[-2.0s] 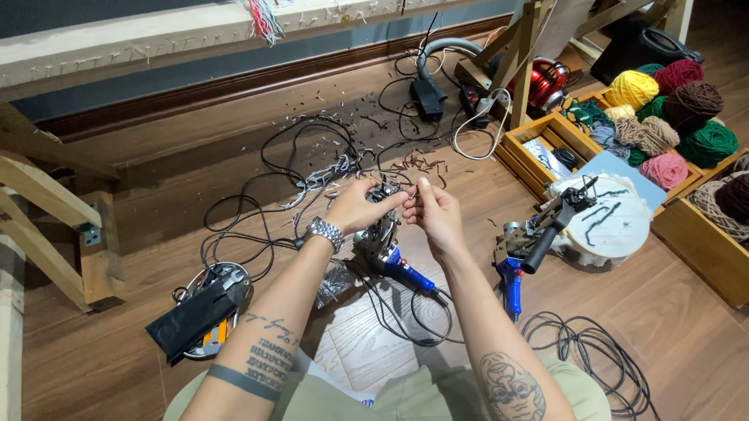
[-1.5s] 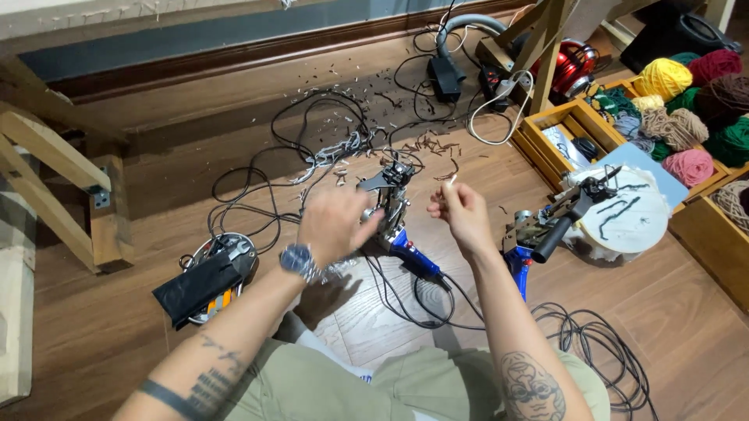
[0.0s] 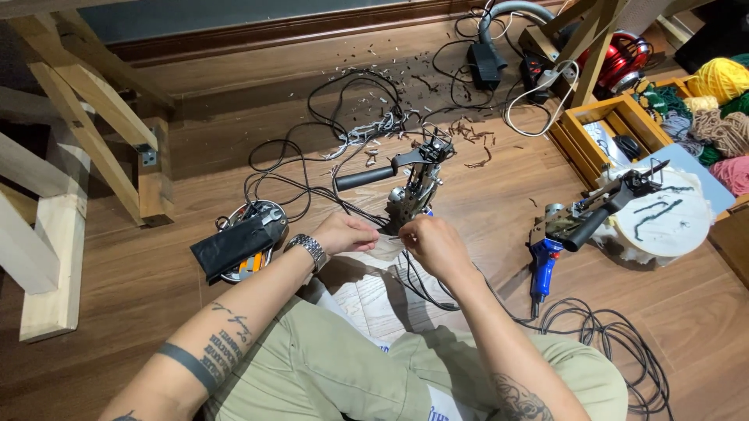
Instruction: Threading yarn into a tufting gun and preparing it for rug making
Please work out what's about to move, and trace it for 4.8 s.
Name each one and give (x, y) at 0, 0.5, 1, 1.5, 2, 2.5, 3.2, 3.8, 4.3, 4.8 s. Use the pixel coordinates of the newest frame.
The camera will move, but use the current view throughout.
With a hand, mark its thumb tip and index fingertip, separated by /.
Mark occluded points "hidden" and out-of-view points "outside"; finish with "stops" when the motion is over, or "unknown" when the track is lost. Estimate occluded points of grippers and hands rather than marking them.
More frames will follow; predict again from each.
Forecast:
small clear zip bag: (386, 246) (386, 246) (373, 250) (334, 238) (252, 228) (233, 247) (211, 270) stops
black tufting gun cord: (427, 292) (427, 292) (427, 292) (427, 292) (427, 292) (427, 292) (449, 281) (433, 292) (393, 279) (386, 272)
left hand: (378, 235)/(378, 233) (381, 231)/(380, 227) (371, 232)/(371, 233) (327, 224)/(329, 222) (231, 219)/(234, 214) (272, 221)/(266, 206) (361, 239)/(370, 229) (346, 233)/(351, 232) (340, 241)/(344, 238) (336, 241)/(332, 238)
right hand: (407, 242)/(400, 241) (396, 245)/(389, 231) (378, 238)/(374, 235) (355, 232)/(353, 231) (415, 226)/(414, 226) (460, 294)/(459, 287) (472, 261)/(471, 252) (446, 292)/(444, 285) (408, 272)/(410, 266) (390, 292)/(393, 275)

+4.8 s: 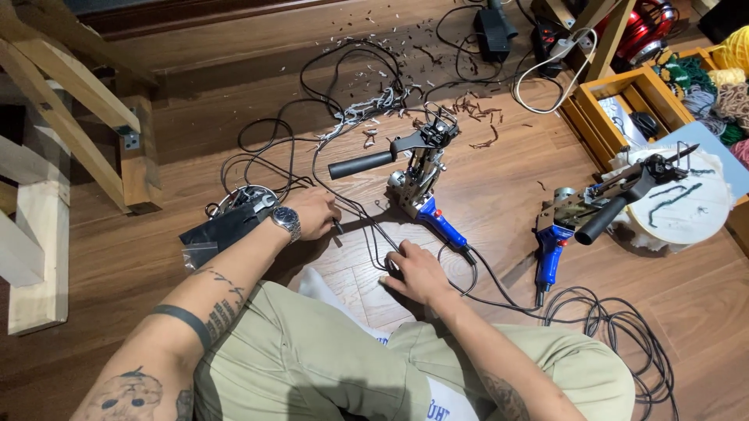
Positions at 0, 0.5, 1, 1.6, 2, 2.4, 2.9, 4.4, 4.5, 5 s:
embroidery hoop with white cloth: (679, 199) (679, 199) (679, 199) (679, 199) (679, 199) (679, 199) (679, 199) (687, 198) (675, 210) (551, 283)
black tufting gun cord: (384, 257) (401, 248) (445, 281) (449, 279) (448, 280) (448, 278) stops
left hand: (331, 225)/(328, 221) (347, 223)/(351, 218) (356, 223)/(365, 219) (356, 223)/(362, 220) (354, 231)/(356, 230) (342, 226)/(342, 222) (373, 264)/(372, 260) (389, 171)/(366, 127) (398, 178)/(374, 146) (483, 255)/(472, 263)
right hand: (388, 278)/(392, 260) (409, 208)/(403, 210) (414, 198)/(404, 217) (403, 200)/(396, 226) (411, 204)/(396, 237) (394, 212)/(382, 229) (528, 282)/(529, 290) (703, 230)/(687, 229) (714, 248)/(695, 243) (617, 286)/(611, 293)

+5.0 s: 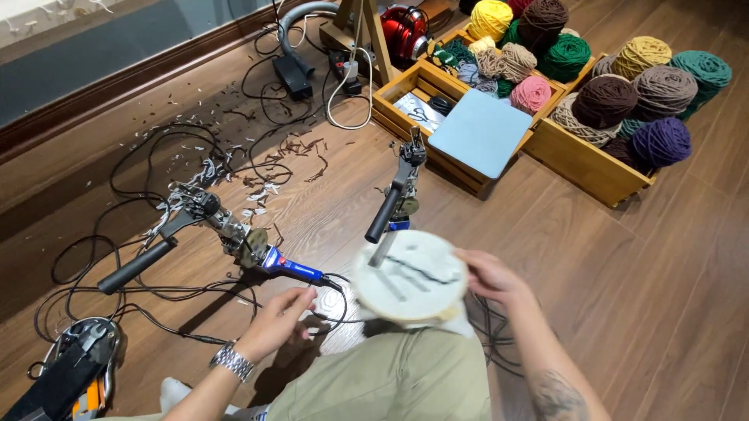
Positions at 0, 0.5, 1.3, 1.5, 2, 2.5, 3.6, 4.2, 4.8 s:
tufting gun with blue grip: (403, 193) (402, 194) (394, 156) (394, 153) (400, 144) stops
embroidery hoop with white cloth: (410, 275) (311, 249) (318, 190) (318, 186) (327, 184) stops
tangle of dark green yarn: (452, 54) (452, 54) (452, 54) (452, 54) (452, 54) (455, 53) outside outside outside
left hand: (309, 290)/(317, 298) (279, 264)/(280, 259) (299, 206)/(290, 208) (302, 205)/(300, 201) (347, 154)/(320, 147) (352, 107)/(338, 105) (341, 69)/(328, 68) outside outside
right hand: (455, 254)/(452, 262) (388, 259)/(410, 249) (408, 209)/(421, 214) (408, 208)/(419, 207) (465, 127)/(468, 135) (455, 64)/(464, 65) outside outside (491, 126)/(493, 133)

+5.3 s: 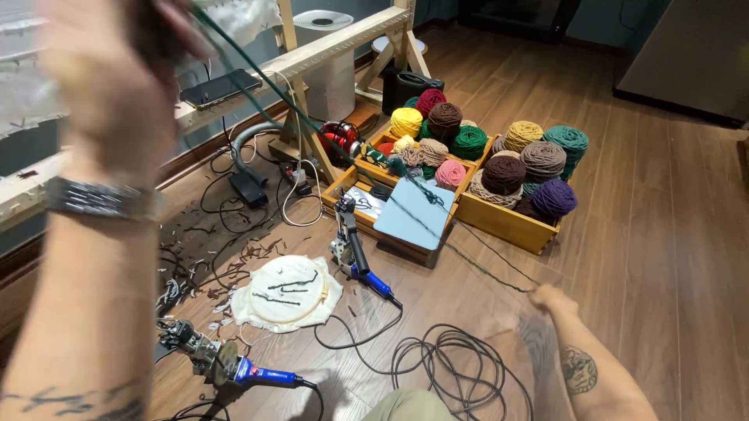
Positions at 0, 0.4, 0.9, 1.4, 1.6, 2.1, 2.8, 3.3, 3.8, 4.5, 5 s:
tangle of dark green yarn: (410, 181) (416, 190) (419, 180) (411, 183) (426, 188) (416, 332) (455, 309) (462, 273) (458, 295) (450, 294) (439, 299)
left hand: outside/(181, 30) (380, 261)/(378, 276) (386, 318)/(391, 331) (347, 314)/(344, 317) (340, 303)/(334, 310) (383, 261)/(391, 252) (273, 245)/(273, 233) (245, 255)/(244, 261) (309, 251)/(307, 239) (289, 281)/(291, 264) (273, 340)/(276, 333)
right hand: (529, 289)/(542, 296) (489, 206)/(480, 217) (443, 205)/(450, 197) (429, 205)/(431, 201) (460, 191)/(452, 188) (384, 309)/(370, 293) (449, 205)/(441, 206) (502, 154)/(535, 174) (472, 275)/(448, 268) (359, 282)/(359, 282) (481, 204)/(484, 216)

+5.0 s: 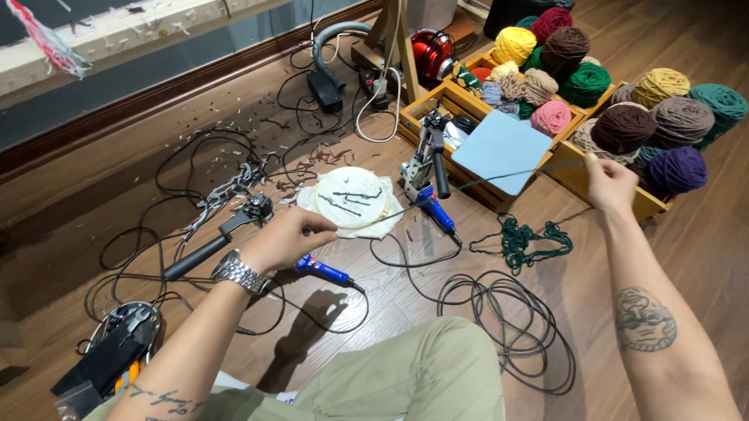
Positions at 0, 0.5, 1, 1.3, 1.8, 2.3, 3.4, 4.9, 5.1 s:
tufting gun with blue grip: (258, 228) (258, 228) (258, 228) (279, 241) (273, 235) (284, 254) (321, 268) stops
tangle of dark green yarn: (524, 241) (517, 242) (504, 245) (515, 243) (510, 243) (505, 244) (503, 246) (519, 212) (519, 212)
black tufting gun cord: (345, 318) (345, 318) (345, 318) (345, 318) (270, 362) (218, 322) (240, 298) stops
left hand: (338, 237)/(341, 233) (365, 259)/(378, 241) (281, 266)/(282, 255) (222, 251)/(200, 232) (214, 233)/(210, 220) (232, 237)/(228, 228) (277, 197)/(278, 180) outside outside
right hand: (588, 154)/(587, 169) (404, 241)/(395, 217) (353, 248)/(347, 250) (332, 271)/(339, 259) (276, 315)/(299, 307) (251, 311)/(260, 331) (363, 201)/(360, 198) (265, 40)/(267, 44) (267, 34)/(266, 38)

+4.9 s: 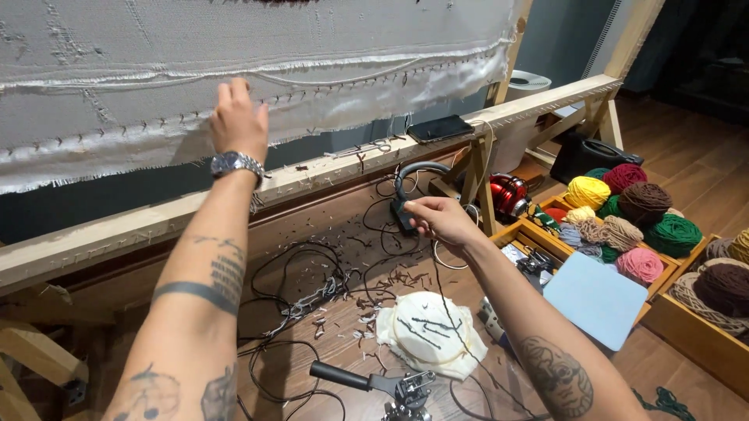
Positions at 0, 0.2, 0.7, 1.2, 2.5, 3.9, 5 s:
tangle of dark green yarn: (667, 403) (669, 405) outside outside outside outside outside
thin wire yarn threader: hidden (252, 98) (391, 198) (445, 280) (419, 361) (415, 359) (380, 344)
left hand: (261, 107)/(249, 92) (250, 98)/(243, 100) (387, 197)/(386, 201) (447, 287)/(440, 292) (423, 354)/(424, 346) (428, 352)/(423, 349) (378, 356)/(381, 365)
right hand: (404, 206)/(401, 207) (407, 202)/(401, 202) (423, 223)/(418, 218) (452, 293)/(446, 283) (432, 376)/(429, 372) (425, 366)/(422, 356) (472, 298)/(466, 293)

